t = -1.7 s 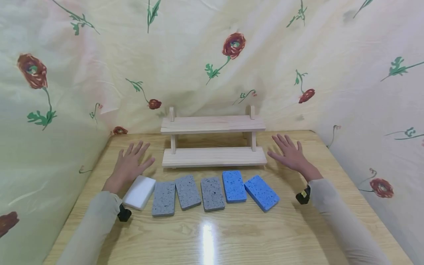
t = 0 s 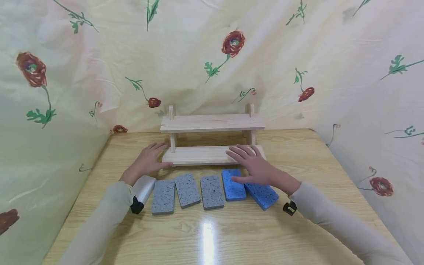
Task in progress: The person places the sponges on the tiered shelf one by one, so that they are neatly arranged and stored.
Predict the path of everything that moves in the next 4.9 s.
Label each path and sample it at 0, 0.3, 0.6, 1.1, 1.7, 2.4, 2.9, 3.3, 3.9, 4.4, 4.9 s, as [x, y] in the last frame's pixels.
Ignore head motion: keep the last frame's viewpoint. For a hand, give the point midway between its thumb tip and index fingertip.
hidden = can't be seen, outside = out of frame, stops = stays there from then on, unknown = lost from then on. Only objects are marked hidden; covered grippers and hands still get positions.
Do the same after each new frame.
gray speckled sponge: [212, 192] [212, 192] [212, 192] [212, 192] [212, 192] [212, 192] [210, 189] [209, 181] [210, 159] [203, 136] [196, 121]
right hand: [236, 165] [230, 176] [226, 184] [224, 191] [224, 191] [223, 192] [222, 187] [221, 180] [223, 160] [215, 138] [208, 122]

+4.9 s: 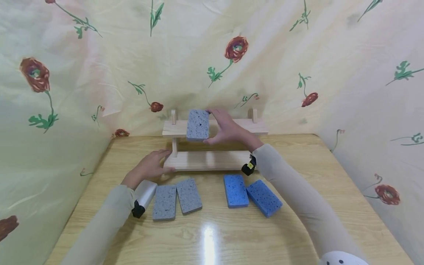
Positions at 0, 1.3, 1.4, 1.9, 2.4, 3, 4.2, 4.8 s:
gray speckled sponge: [198, 125] [190, 123] stops
right hand: [210, 127] [202, 124] [201, 124] [200, 125] [200, 125] [200, 124] [203, 126] [207, 144]

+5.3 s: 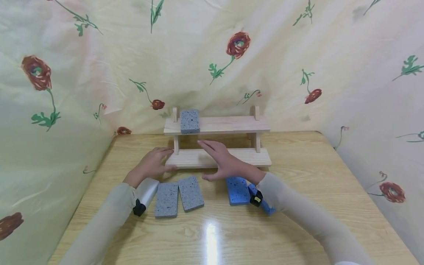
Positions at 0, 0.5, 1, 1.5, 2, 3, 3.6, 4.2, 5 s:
right hand: [207, 159] [205, 174] [203, 185] [202, 191] [202, 192] [201, 191] [201, 193] [203, 194] [207, 188]

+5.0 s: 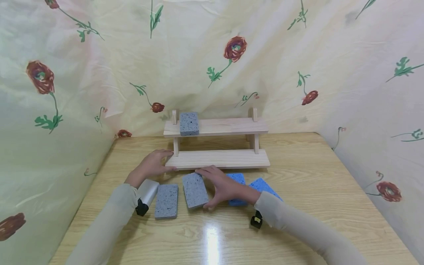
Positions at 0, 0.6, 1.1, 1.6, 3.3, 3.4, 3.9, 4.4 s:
gray speckled sponge: [195, 191] [197, 185] [199, 177] [202, 167] [214, 130] [214, 129] [212, 124] [212, 122]
right hand: [206, 188] [208, 183] [210, 176] [214, 167] [225, 131] [225, 130] [224, 124] [224, 122]

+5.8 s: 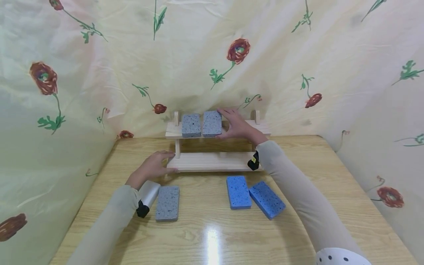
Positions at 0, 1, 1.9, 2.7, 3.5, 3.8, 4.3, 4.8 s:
right hand: [224, 123] [222, 124] [223, 125] [224, 125] [226, 126] [226, 127] [222, 134] [212, 151]

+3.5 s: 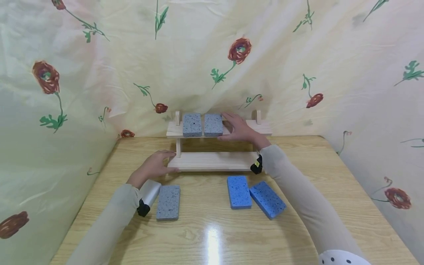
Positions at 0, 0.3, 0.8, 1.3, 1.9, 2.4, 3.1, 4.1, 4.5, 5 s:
right hand: [227, 126] [227, 127] [223, 134] [212, 151] [200, 173] [192, 190] [185, 200] [181, 201] stops

